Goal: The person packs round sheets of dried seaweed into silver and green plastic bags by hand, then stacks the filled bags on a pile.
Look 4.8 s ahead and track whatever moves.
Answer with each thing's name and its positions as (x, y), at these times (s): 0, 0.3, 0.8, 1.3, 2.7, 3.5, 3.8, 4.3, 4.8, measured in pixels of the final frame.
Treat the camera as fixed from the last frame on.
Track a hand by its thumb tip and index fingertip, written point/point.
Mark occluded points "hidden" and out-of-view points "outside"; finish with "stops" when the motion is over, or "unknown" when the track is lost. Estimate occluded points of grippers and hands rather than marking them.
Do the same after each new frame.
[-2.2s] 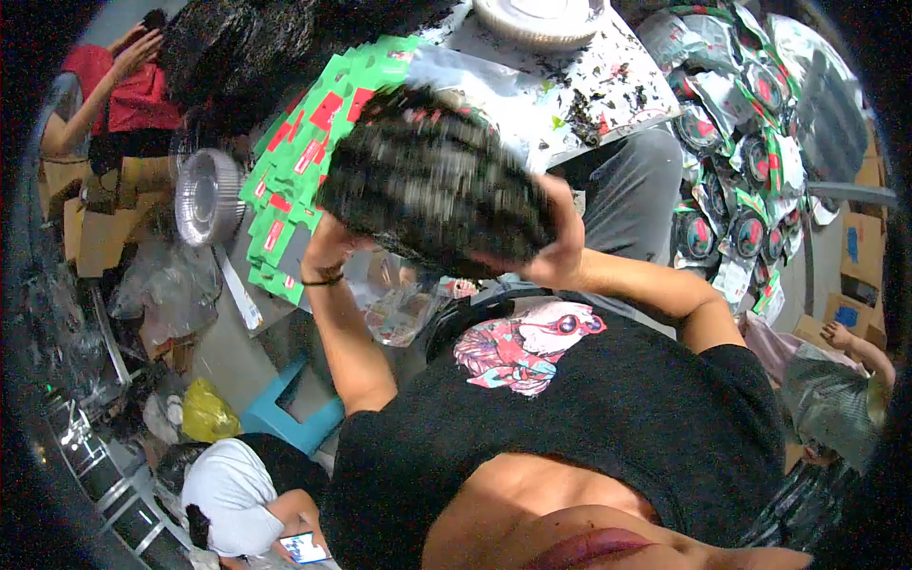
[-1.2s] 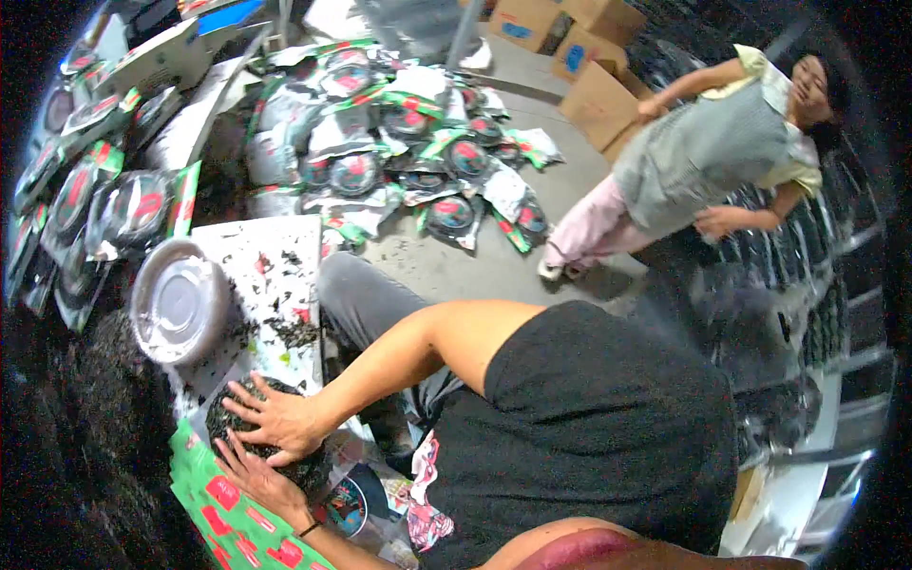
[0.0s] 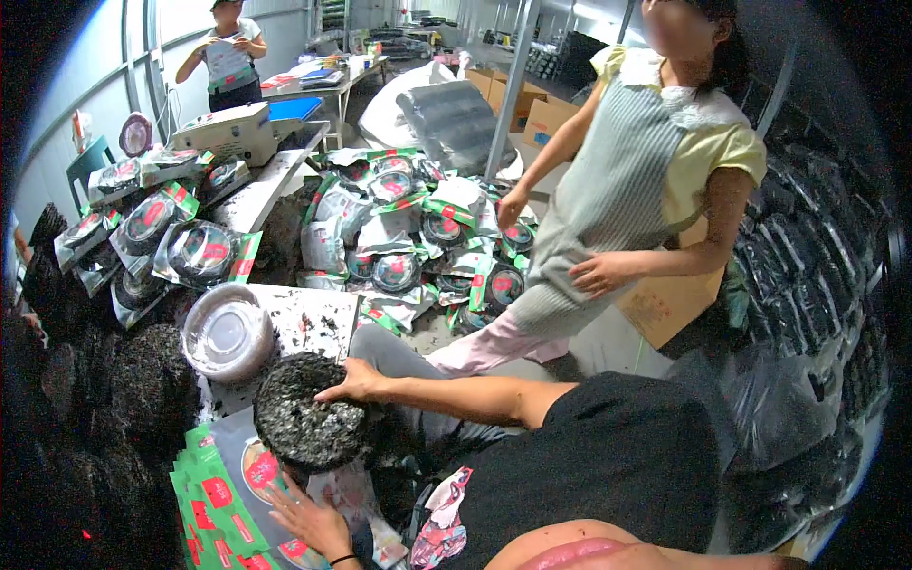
round dried seaweed cake: (314, 413) (296, 388) (358, 332) (367, 347) (330, 451) (330, 462) (327, 468) (322, 469) (330, 489)
silver and green plastic bag: (259, 470) (259, 470) (265, 485) (264, 489) (237, 477) (235, 465) (235, 467) (234, 475) (229, 496)
left hand: (306, 493)/(271, 480) (323, 503)/(282, 483) (345, 482)/(311, 478) (314, 494)/(312, 507) (266, 472)/(266, 480) (268, 421)/(261, 434) (281, 435)/(264, 437) (261, 439)/(250, 436) (257, 417)/(258, 421)
right hand: (317, 402)/(322, 375) (340, 357)/(326, 360) (390, 321)/(376, 323) (398, 330)/(382, 331) (329, 434)/(322, 408) (296, 447)/(314, 400) (292, 452)/(308, 405) (284, 455)/(288, 402) (267, 457)/(250, 415)

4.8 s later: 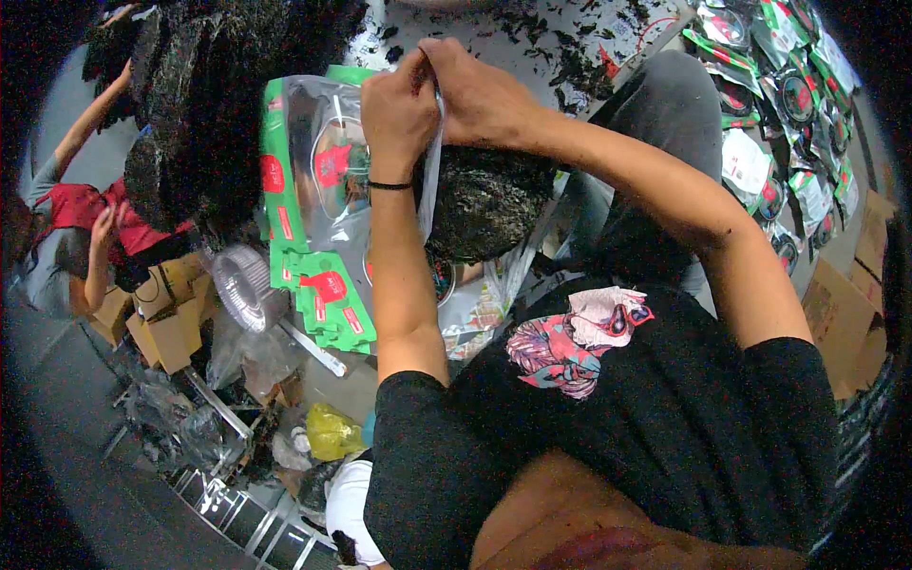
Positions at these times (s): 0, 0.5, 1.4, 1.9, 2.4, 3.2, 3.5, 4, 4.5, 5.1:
round dried seaweed cake: (484, 192) (474, 176) (499, 188) (493, 168) (443, 103) (443, 109) (410, 10) hidden hidden hidden
silver and green plastic bag: (346, 164) (333, 196) (354, 210) (350, 228) (328, 111) (342, 72) (404, 19) hidden hidden hidden
clear round plastic tray: (245, 286) (245, 286) (245, 286) (245, 286) (245, 286) (245, 286) (245, 286) (245, 286) (251, 263) (253, 264)
left hand: (442, 67)/(440, 70) (405, 79)/(403, 99) (425, 99)/(427, 95) (408, 110)/(413, 106) (293, 208)/(281, 201) (448, 119)/(337, 92) (520, 148)/(506, 102) (417, 216)/(387, 222) (277, 268)/(276, 269) (267, 268)/(267, 265)
right hand: (430, 119)/(433, 60) (472, 164)/(499, 104) (443, 125)/(453, 96) (516, 180)/(497, 124) (509, 87)/(498, 55) (475, 135)/(493, 99) (500, 61)/(516, 31) unknown

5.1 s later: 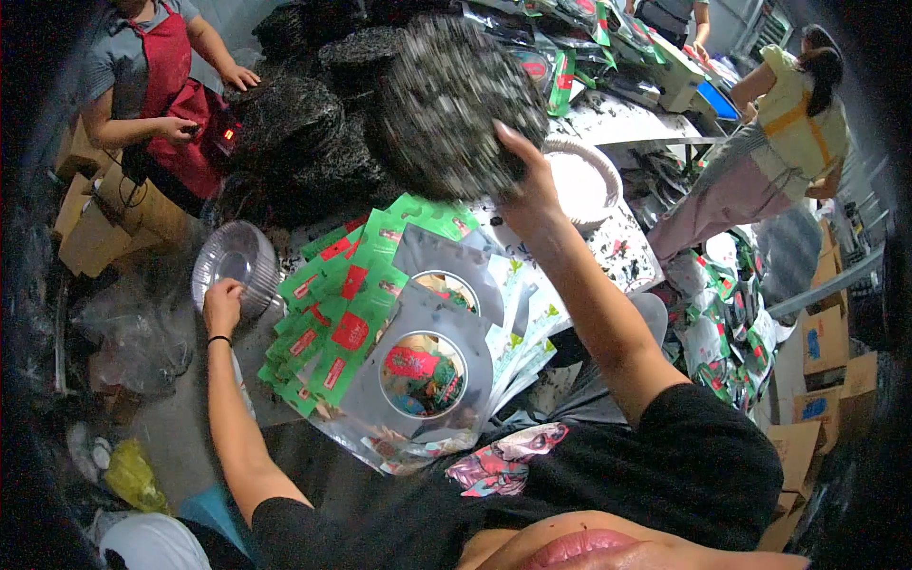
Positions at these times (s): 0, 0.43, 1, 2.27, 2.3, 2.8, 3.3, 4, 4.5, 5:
round dried seaweed cake: (459, 108) (587, 291) (487, 289) (606, 301) (608, 302) (618, 311) (565, 369) (523, 382) (533, 361) (576, 362)
silver and green plastic bag: (420, 375) (420, 375) (420, 375) (433, 375) (426, 371) (399, 343) (431, 319) (450, 294) (453, 294) (436, 308)
clear round plastic tray: (234, 269) (471, 316) hidden hidden hidden hidden hidden hidden hidden hidden
left hand: (238, 285)/(238, 283) (471, 361)/(480, 348) (481, 298)/(473, 272) (492, 371)/(480, 342) (491, 379)/(483, 351) (453, 338)/(442, 338) (469, 322)/(464, 323) (475, 320)/(481, 307) (464, 317)/(465, 302) (470, 339)/(461, 315)
right hand: (505, 128)/(485, 122) (636, 289)/(618, 283) (509, 286)/(541, 259) (638, 303)/(627, 295) (640, 307)/(630, 299) (651, 323)/(639, 312) (579, 360)/(580, 312) (528, 366)/(501, 321) (539, 333)/(523, 315) (597, 337)/(571, 294)

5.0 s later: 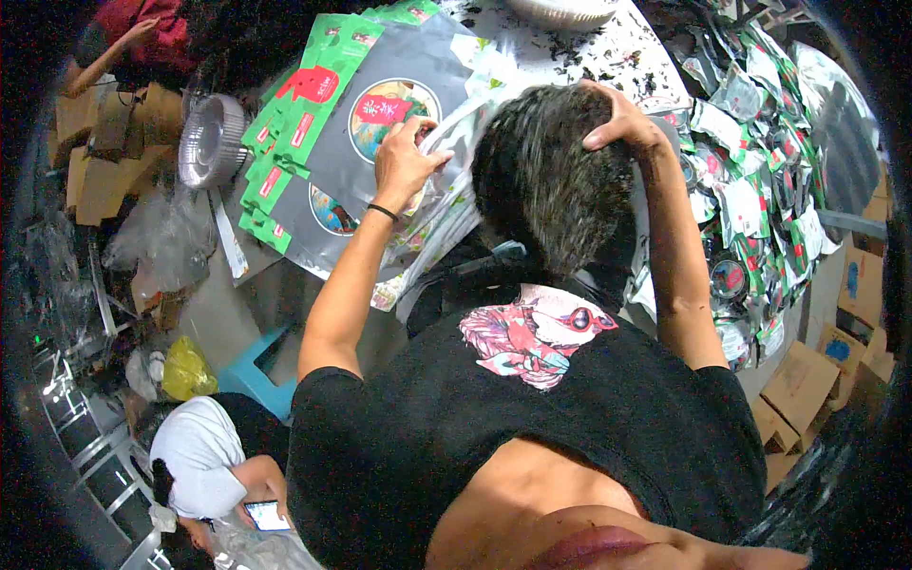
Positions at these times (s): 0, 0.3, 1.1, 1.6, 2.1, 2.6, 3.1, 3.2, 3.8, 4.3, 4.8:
round dried seaweed cake: (556, 175) (470, 177) (468, 171) (500, 191) (512, 247) (502, 252) (485, 255) (485, 251) (480, 245) (469, 233) (475, 213)
silver and green plastic bag: (392, 121) (381, 124) (379, 100) (382, 130) (381, 220) (382, 226) (380, 226) (378, 225) (363, 189) (361, 175) (381, 190)
left hand: (444, 153)/(432, 127) (404, 132)/(408, 131) (420, 130)/(444, 94) (444, 150)/(490, 82) (477, 208)/(471, 157) (462, 214)/(471, 146) (456, 213)/(463, 148) (452, 187)/(453, 144) (480, 169)/(500, 153) (480, 152)/(488, 142) (482, 149)/(491, 143)
right hand: (587, 147)/(559, 96) (474, 146)/(477, 111) (461, 125)/(485, 97) (487, 144)/(487, 97) (488, 202)/(485, 140) (469, 200)/(471, 156) (465, 197)/(469, 173) (462, 194)/(471, 170) (471, 207)/(469, 167) (477, 216)/(472, 176) (484, 169)/(486, 152)

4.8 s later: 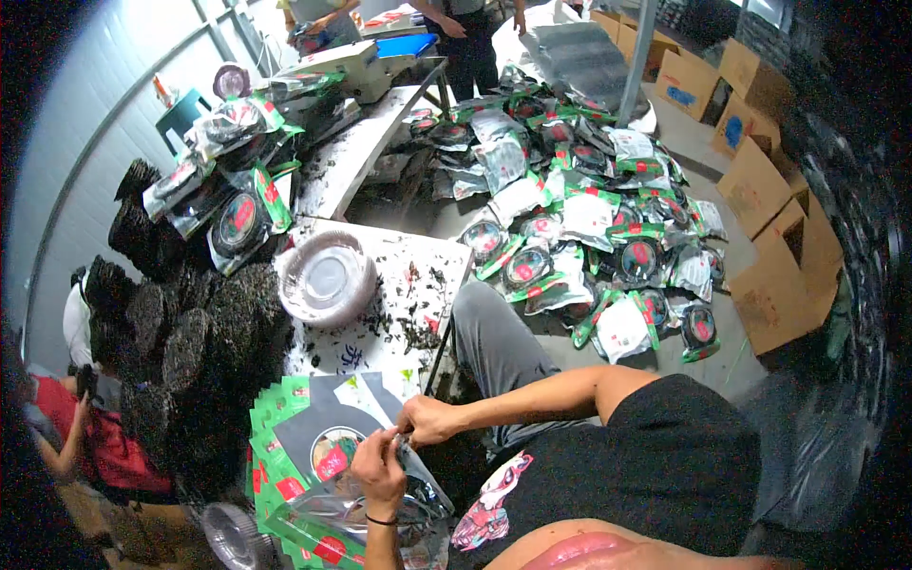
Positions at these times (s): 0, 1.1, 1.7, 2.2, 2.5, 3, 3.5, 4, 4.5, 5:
round dried seaweed cake: (435, 470) (417, 474) (358, 354) (352, 324) (348, 337) (352, 342) (356, 372) (316, 385) (399, 410) (144, 162)
silver and green plastic bag: (368, 509) (375, 504) (338, 352) (339, 331) (343, 341) (345, 347) (348, 377) (306, 389) (399, 415) (144, 162)
left hand: (392, 441)/(392, 433) (396, 427)/(395, 413) (303, 398)/(256, 405) (377, 368)/(388, 338) (376, 400)/(353, 377) (372, 389)/(374, 383) (325, 419)/(320, 398) (306, 427)/(316, 415) (389, 462)/(385, 446) (244, 429)/(231, 414)
right hand: (410, 444)/(402, 432) (427, 449)/(410, 422) (415, 357)/(416, 344) (394, 341)/(397, 318) (398, 354)/(390, 337) (388, 385)/(388, 365) (393, 400)/(387, 394) (394, 369)/(405, 356) (443, 428)/(431, 405) (147, 154)/(156, 161)

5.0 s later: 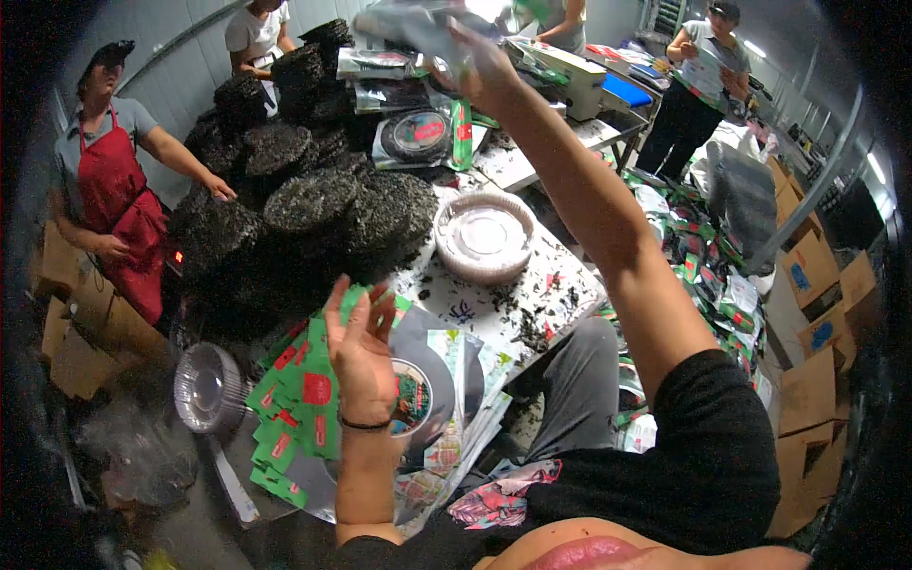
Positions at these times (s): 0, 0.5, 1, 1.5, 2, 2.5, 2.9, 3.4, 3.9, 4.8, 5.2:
round dried seaweed cake: (420, 26) (468, 62) (468, 62) (468, 62) (468, 62) hidden hidden hidden hidden hidden hidden
silver and green plastic bag: (420, 26) (468, 62) (468, 62) (468, 62) (468, 62) hidden hidden hidden hidden hidden hidden
round dried seaweed cake: (309, 199) (309, 199) (309, 199) (309, 199) (330, 182) (418, 319) (415, 341) (415, 346) (458, 331) (511, 404) (453, 409)
clear round plastic tray: (208, 388) (208, 386) (211, 386) (200, 387) (184, 345) (412, 401) hidden hidden hidden hidden hidden
silver and green plastic bag: (403, 395) (403, 395) (403, 395) (403, 395) (403, 395) (403, 395) (403, 395) (403, 395) (403, 395) (369, 361) (383, 354)
left hand: (360, 300)/(350, 279) (227, 422)/(217, 414) (212, 406)/(213, 404) (209, 410)/(208, 395) (192, 371)/(186, 367) (419, 422)/(415, 404) (405, 342)/(352, 329) (407, 360)/(387, 352) (396, 340)/(360, 322) (402, 399)/(390, 407) (400, 375)/(394, 382)
right hand: (454, 24)/(439, 34) (492, 321)/(494, 320) (524, 269)/(533, 281) (322, 222)/(330, 252) (339, 191)/(350, 224) (450, 307)/(443, 304) (443, 335)/(456, 331) (449, 349)/(421, 328) (468, 278)/(465, 286) (526, 385)/(519, 346) (440, 383)/(445, 367)

